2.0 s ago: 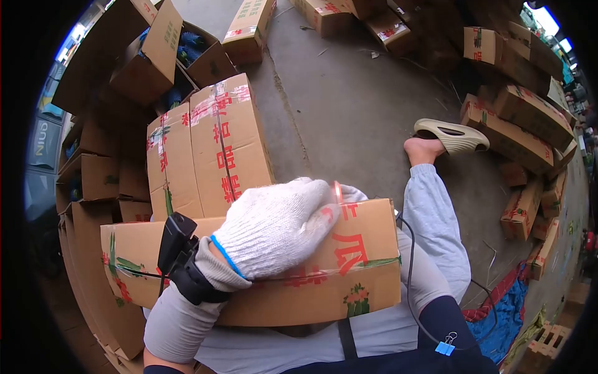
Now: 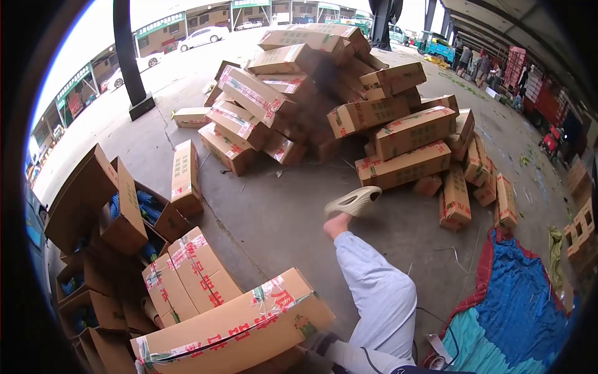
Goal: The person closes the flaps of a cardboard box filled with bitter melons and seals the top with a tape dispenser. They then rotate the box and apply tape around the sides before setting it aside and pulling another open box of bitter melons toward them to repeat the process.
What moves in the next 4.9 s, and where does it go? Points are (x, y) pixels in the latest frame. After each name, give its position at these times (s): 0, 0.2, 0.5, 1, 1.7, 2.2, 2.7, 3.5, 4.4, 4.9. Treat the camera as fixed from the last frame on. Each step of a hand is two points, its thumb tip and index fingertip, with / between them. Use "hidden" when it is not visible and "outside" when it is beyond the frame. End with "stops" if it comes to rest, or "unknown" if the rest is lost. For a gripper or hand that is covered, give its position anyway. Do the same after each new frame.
blue and orange tape dispenser: hidden hidden (394, 127) (268, 307) (271, 316) (330, 290) (388, 248) (335, 242) (210, 351) (218, 350)
long cardboard box of bitter melons: (234, 329) (274, 269) (406, 64) (421, 85) (428, 95) stops
long cardboard box of bitter melons: (112, 353) (112, 353) (112, 353) (112, 353) hidden (189, 338) outside (217, 357) (219, 364) (214, 367)

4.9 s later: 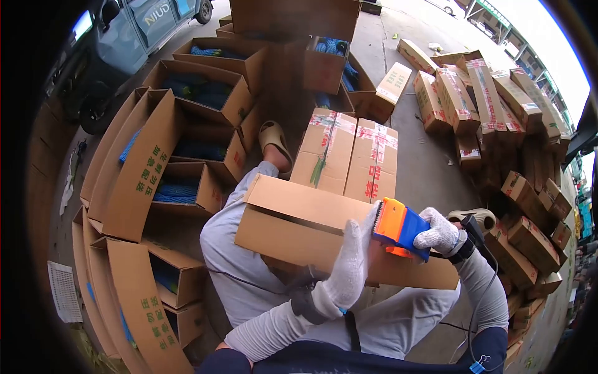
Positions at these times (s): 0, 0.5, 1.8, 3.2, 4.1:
blue and orange tape dispenser: (402, 230) (394, 232) (384, 234) (458, 265) (440, 329)
long cardboard box of bitter melons: (341, 234) (330, 235) (350, 234) (420, 243) (451, 263)
left hand: (350, 224)/(377, 206) (354, 211)/(370, 202) (335, 215)/(335, 183) (387, 224)/(386, 199) (482, 268)/(477, 272)
right hand: (415, 243)/(404, 241) (402, 249)/(402, 246) (365, 244)/(400, 246) (459, 265)/(451, 275) (436, 341)/(433, 330)

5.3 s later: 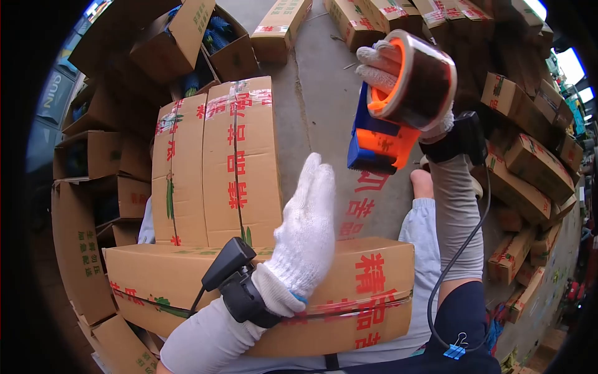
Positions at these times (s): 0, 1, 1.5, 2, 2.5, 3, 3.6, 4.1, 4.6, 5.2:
blue and orange tape dispenser: (400, 105) (372, 264) (208, 238) outside outside (334, 339) (379, 96) (425, 260) (407, 258) (387, 255)
long cardboard box of bitter melons: (266, 295) (217, 262) (214, 309) (223, 268) (223, 268) (239, 283) (230, 291) (234, 276) (287, 228) hidden
left hand: (321, 181)/(318, 160) (136, 309)/(136, 281) (290, 372)/(313, 366) outside/(250, 366) outside (325, 232)/(310, 217) (285, 176)/(285, 154) (295, 320)/(305, 284) (129, 309)/(147, 275) (118, 353)/(107, 341)
right hand: (377, 101)/(363, 69) (326, 276)/(339, 261) (221, 266)/(232, 250) outside outside (317, 355)/(316, 337) (342, 104)/(333, 75) (380, 269)/(379, 260) (437, 187)/(447, 172) (367, 258)/(364, 248)

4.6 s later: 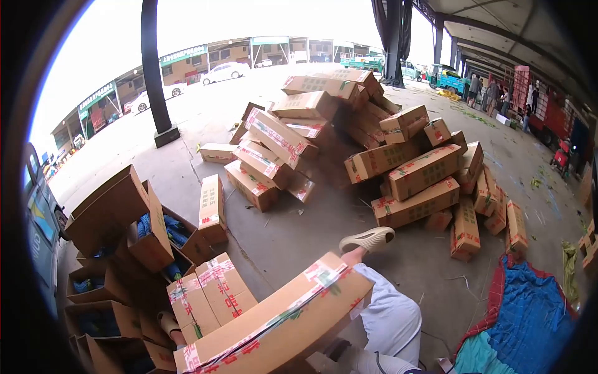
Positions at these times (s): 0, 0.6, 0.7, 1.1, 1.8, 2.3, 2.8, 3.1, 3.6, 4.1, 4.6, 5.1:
blue and orange tape dispenser: (341, 295) (334, 303) (316, 315) (306, 313) (322, 328) (356, 327) (313, 293) (292, 314) (266, 338) (321, 277) (316, 263) (307, 329)
long cardboard box of bitter melons: (276, 323) hidden hidden hidden (416, 152) stops
long cardboard box of bitter melons: hidden hidden hidden hidden outside (250, 343) (244, 353) (249, 356) (249, 347) (249, 347) (254, 347) (250, 352)
left hand: (200, 367)/(206, 354) outside unknown
right hand: (339, 255)/(341, 244) (325, 311)/(323, 309) (308, 324)/(311, 323) (304, 329)/(308, 325) (318, 345)/(325, 342) (339, 336)/(343, 329) (333, 291)/(324, 304) (303, 319)/(295, 309) (279, 342)/(274, 332) (337, 272)/(316, 275) (329, 267)/(311, 269) (324, 339)/(309, 304)

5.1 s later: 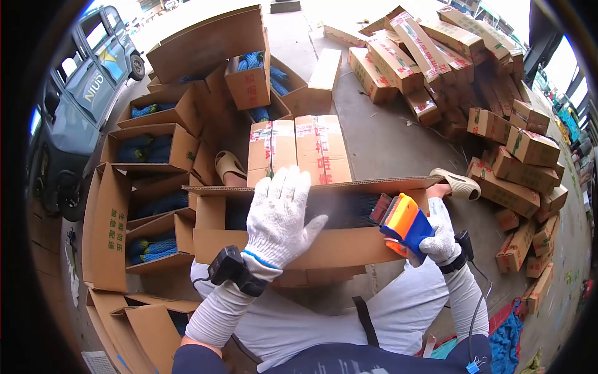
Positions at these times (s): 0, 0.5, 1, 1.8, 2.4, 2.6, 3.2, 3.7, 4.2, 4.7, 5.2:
blue and orange tape dispenser: (404, 226) (336, 207) (339, 208) (303, 222) (302, 217) (402, 206) (424, 224) (432, 220) (466, 268) (431, 298) (395, 284)
long cardboard box of bitter melons: (313, 224) (290, 223) (264, 227) (274, 230) (273, 227) (304, 225) (336, 241) (362, 211) (366, 222) (366, 222) (333, 228)
left hand: (321, 216)/(304, 174) (304, 240)/(298, 212) (284, 206)/(306, 195) (191, 218)/(198, 212) (257, 216)/(244, 188) (257, 217)/(248, 188) (260, 212)/(246, 187) (365, 223)/(363, 191) (431, 244)/(436, 238) (458, 225)/(458, 229) (403, 182)/(397, 178)
right hand: (421, 244)/(415, 203) (362, 206)/(356, 211) (352, 215)/(353, 216) (300, 226)/(326, 225) (277, 229)/(324, 208) (387, 212)/(418, 203) (425, 225)/(430, 227) (411, 223)/(420, 225) (474, 276)/(458, 269) (425, 319)/(423, 303) (388, 297)/(384, 286)

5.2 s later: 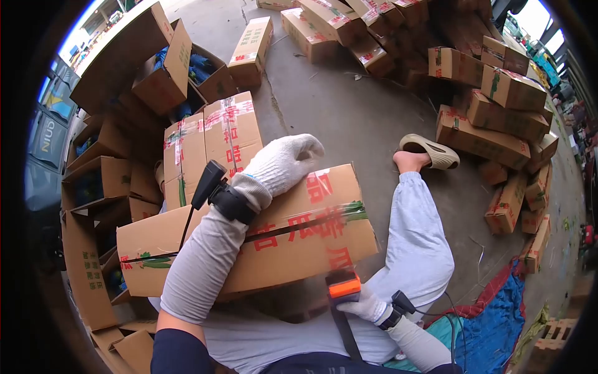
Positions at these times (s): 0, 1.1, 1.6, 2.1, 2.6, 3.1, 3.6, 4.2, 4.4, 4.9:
blue and orange tape dispenser: (344, 287) (359, 149) (357, 263) (289, 190) (366, 323) (370, 325) (347, 300) (334, 87) (336, 148) (395, 220)
long cardboard box of bitter melons: (248, 236) (230, 241) (220, 237) (215, 257) (253, 254) (253, 254) (265, 253) (254, 247) stops
left hand: (318, 163)/(314, 158) (316, 167)/(327, 157) (141, 240)/(144, 232) (327, 337)/(329, 321) (312, 318)/(331, 284) (364, 284)/(372, 285) (326, 185)/(324, 182) (284, 130)/(293, 136) (279, 129)/(309, 140) (280, 291)/(278, 239)
right hand: (335, 307)/(332, 289) (355, 163)/(355, 139) (323, 266)/(335, 254) (283, 222)/(299, 201) (344, 350)/(346, 328) (350, 355)/(352, 333) (349, 278)/(330, 271) (313, 94)/(302, 73) (323, 121)/(318, 121) (375, 220)/(371, 216)

